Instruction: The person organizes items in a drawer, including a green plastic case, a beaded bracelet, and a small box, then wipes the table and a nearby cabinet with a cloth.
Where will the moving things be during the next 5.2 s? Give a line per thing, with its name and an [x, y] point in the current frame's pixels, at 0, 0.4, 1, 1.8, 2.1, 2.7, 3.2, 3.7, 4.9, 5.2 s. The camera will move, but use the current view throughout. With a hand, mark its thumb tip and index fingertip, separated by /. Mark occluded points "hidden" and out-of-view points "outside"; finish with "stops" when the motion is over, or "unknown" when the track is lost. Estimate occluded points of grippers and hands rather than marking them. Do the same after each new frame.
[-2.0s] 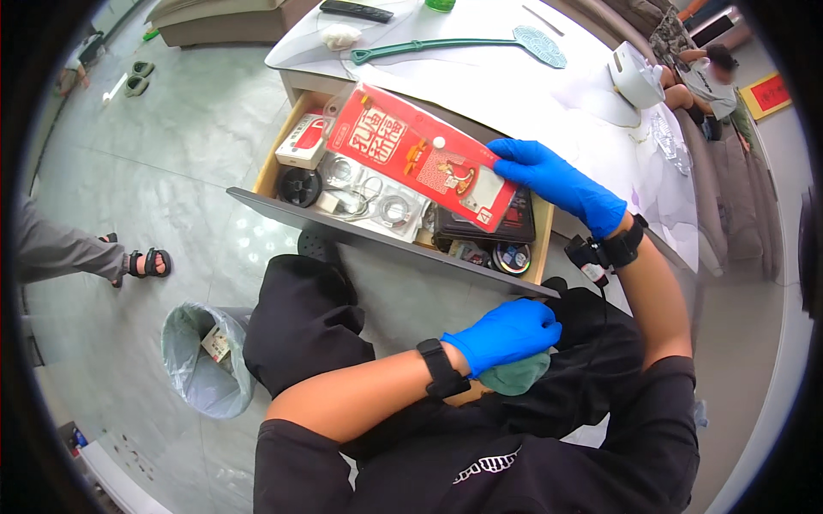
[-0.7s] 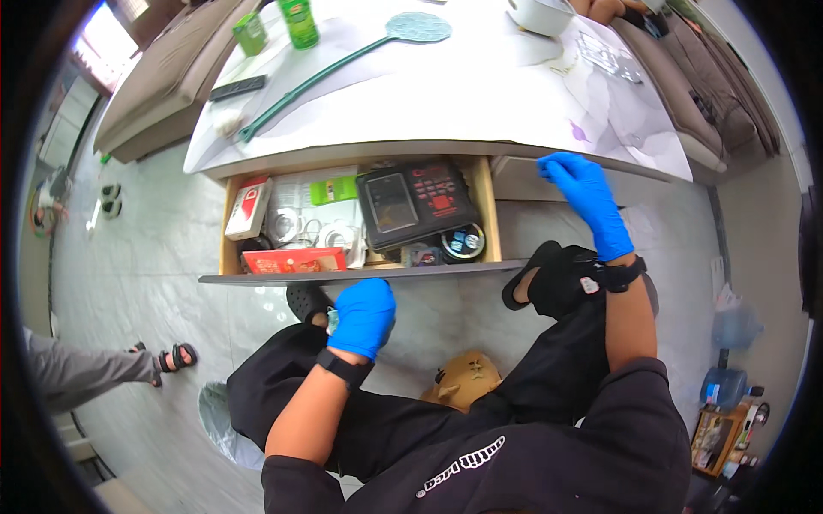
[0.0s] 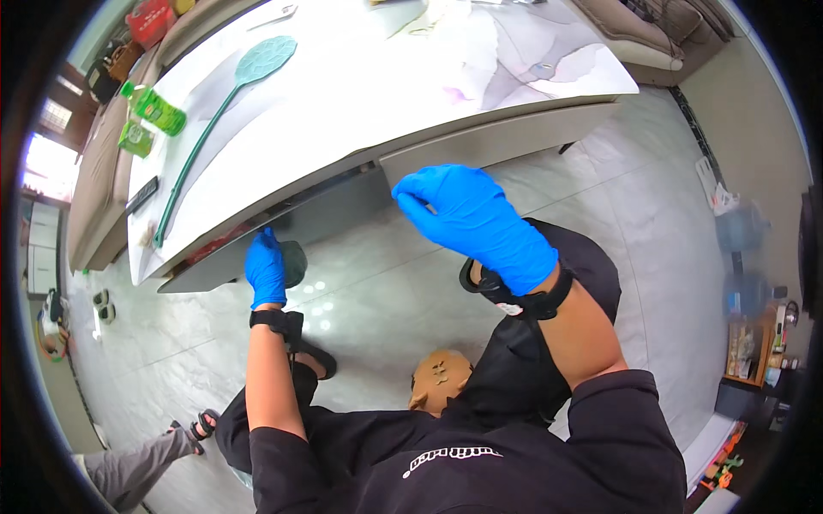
green cleaning cloth: [292, 263] [306, 261] [436, 118] [216, 208] [510, 75] [274, 143] [592, 81] [486, 82] [485, 100] [487, 102]
left hand: [271, 232]/[271, 239] [278, 227]/[282, 229] [253, 245]/[260, 225] [200, 299]/[202, 298] [209, 276]/[203, 270] [241, 178]/[223, 160] unknown
right hand: [411, 199]/[413, 196] [411, 187]/[417, 185] [445, 96]/[441, 83] [216, 214]/[210, 190] [476, 82]/[487, 69] [251, 163]/[245, 140] [584, 76]/[591, 68] [483, 97]/[477, 68] [487, 124]/[474, 92] [490, 129]/[476, 94]

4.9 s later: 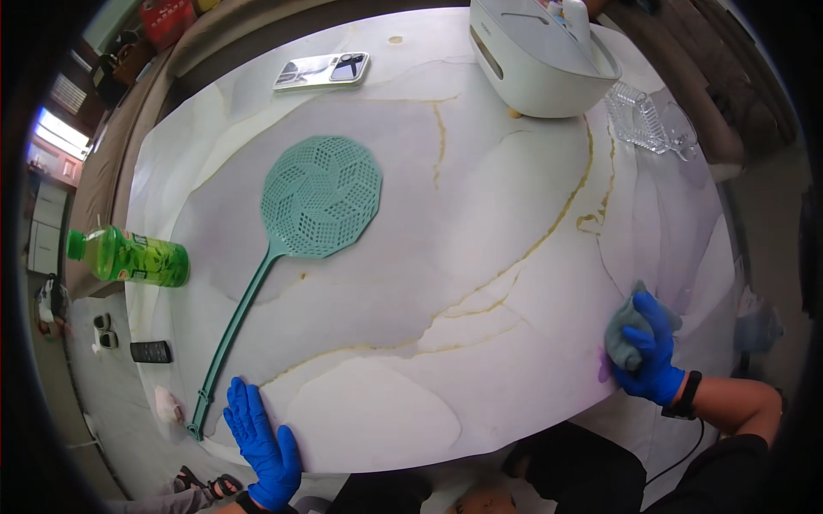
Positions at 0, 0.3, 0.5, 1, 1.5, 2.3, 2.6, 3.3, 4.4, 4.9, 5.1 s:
green cleaning cloth: [628, 334] [627, 336] [628, 336] [626, 335] [623, 328] [641, 376] [620, 481] outside hidden hidden hidden
right hand: [615, 356]/[625, 333] [616, 361]/[625, 335] [615, 358]/[627, 333] [613, 359]/[625, 334] [610, 359]/[619, 329] [581, 390]/[572, 371] outside/[542, 513] outside unknown

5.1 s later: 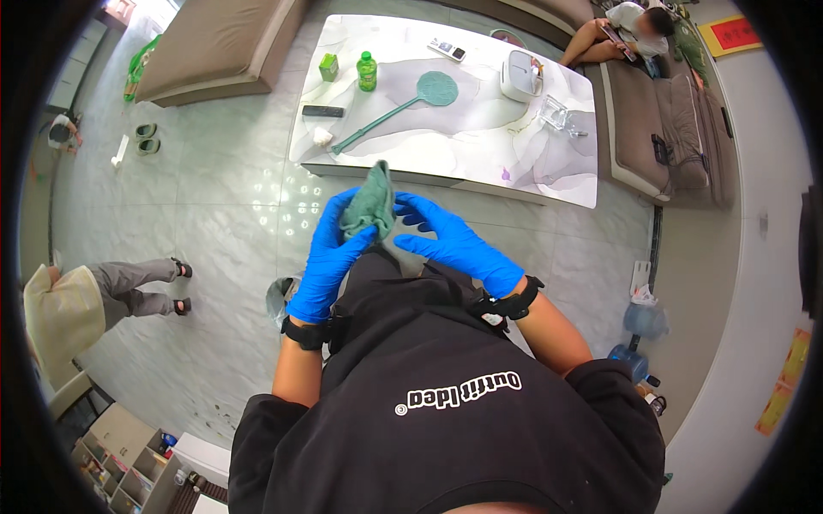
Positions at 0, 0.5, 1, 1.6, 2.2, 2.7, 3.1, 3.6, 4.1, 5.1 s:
green cleaning cloth: [370, 206] [351, 199] [339, 215] [298, 197] [209, 146] [176, 106] [162, 65] [171, 46] [184, 25] [222, 19]
left hand: [374, 229]/[360, 194] [308, 209]/[314, 192] [294, 233]/[285, 219] [250, 252]/[250, 252] [179, 214]/[177, 215] [139, 150]/[138, 150] [124, 82]/[125, 86] [168, 40]/[169, 40] [176, 38]/[180, 26] [204, 20]/[208, 17]
right hand: [404, 230]/[402, 208] [385, 197]/[370, 187] [358, 205]/[360, 184] [354, 152]/[338, 144] [262, 78]/[254, 74] [245, 50]/[240, 46] [201, 45]/[203, 44] [172, 42]/[178, 41] [166, 32]/[169, 32] [268, 70]/[288, 70]

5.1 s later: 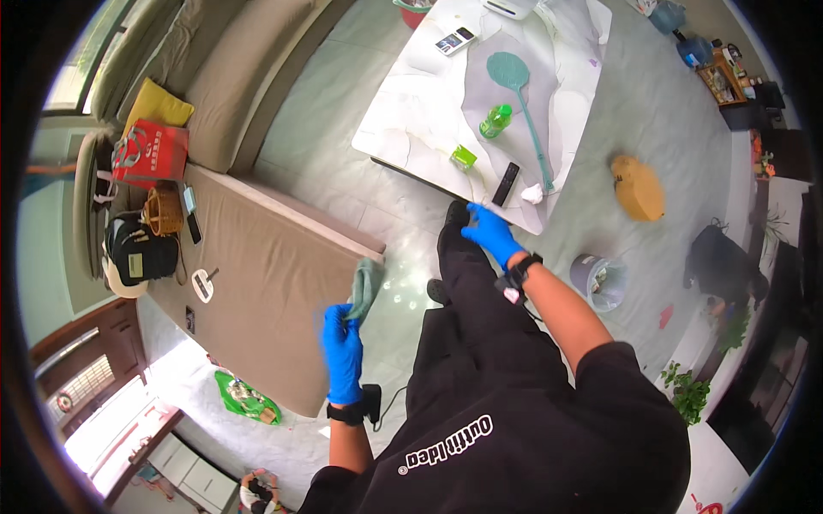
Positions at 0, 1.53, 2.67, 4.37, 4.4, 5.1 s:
green cleaning cloth: [364, 288] [393, 76] [431, 94] stops
green drink carton: [463, 158] [548, 94] [397, 73] [398, 76] [400, 71] [397, 48]
left hand: [351, 319]/[350, 312] [358, 72]/[362, 67] [409, 71]/[420, 69] [405, 81]/[418, 78] stops
right hand: [462, 232]/[469, 208] [581, 209]/[588, 150] [376, 119]/[409, 77] [377, 159]/[418, 120] [378, 152]/[421, 109] [367, 117]/[419, 75]

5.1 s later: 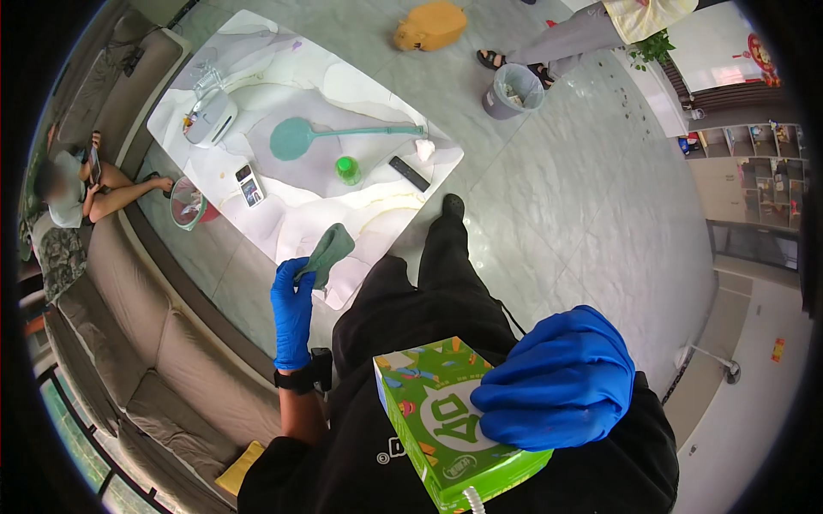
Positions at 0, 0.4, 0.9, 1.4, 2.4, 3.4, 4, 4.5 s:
green cleaning cloth: [329, 252] [321, 254] [314, 294] [330, 304] [571, 243] [674, 305] [707, 299] [719, 291]
green drink carton: [450, 418] [426, 386] [391, 207] [384, 211] hidden hidden hidden hidden
left hand: [310, 275]/[308, 264] [305, 279]/[303, 270] [305, 329]/[301, 319] [325, 338]/[320, 328] [564, 242]/[575, 240] [679, 286]/[681, 292] [710, 287]/[710, 290] [715, 292]/[718, 289]
right hand: [494, 431]/[489, 415] [477, 409]/[448, 369] [400, 218]/[398, 197] [400, 226]/[401, 202] [589, 271]/[588, 250] [667, 318]/[671, 316] [705, 311]/[704, 312] [723, 295]/[719, 289]

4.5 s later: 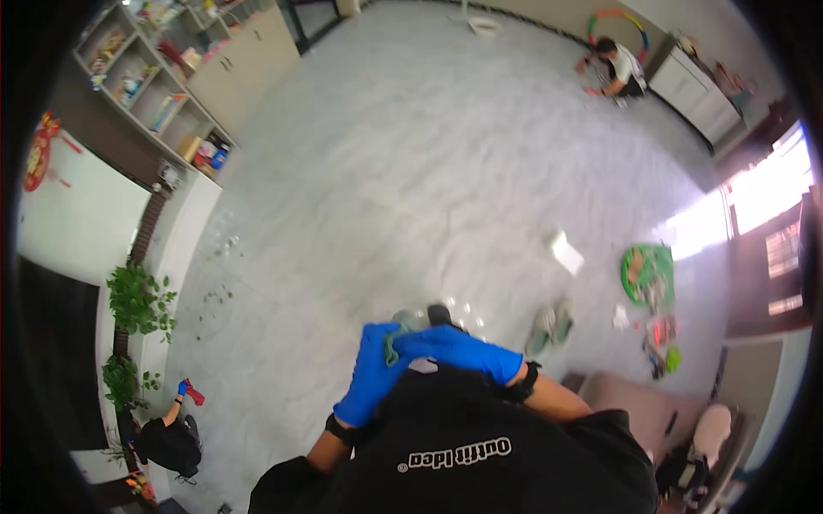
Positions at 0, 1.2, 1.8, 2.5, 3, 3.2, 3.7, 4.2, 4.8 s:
green cleaning cloth: [401, 337] [242, 93] [205, 79] [187, 60] [163, 53] [155, 59] [153, 57] [165, 64] [161, 69]
left hand: [411, 357]/[398, 330] [232, 100]/[236, 97] [199, 84]/[197, 85] [185, 63]/[184, 59] [147, 85]/[146, 84] [149, 87]/[146, 86] [150, 80]/[148, 77] [148, 84]/[147, 81] [148, 87]/[148, 86]
right hand: [409, 350]/[397, 347] [239, 90]/[244, 98] [202, 73]/[204, 81] [187, 57]/[188, 63] [161, 58]/[162, 52] [156, 62]/[154, 58] [156, 52]/[153, 53] [163, 59]/[161, 58] [162, 68]/[160, 68]

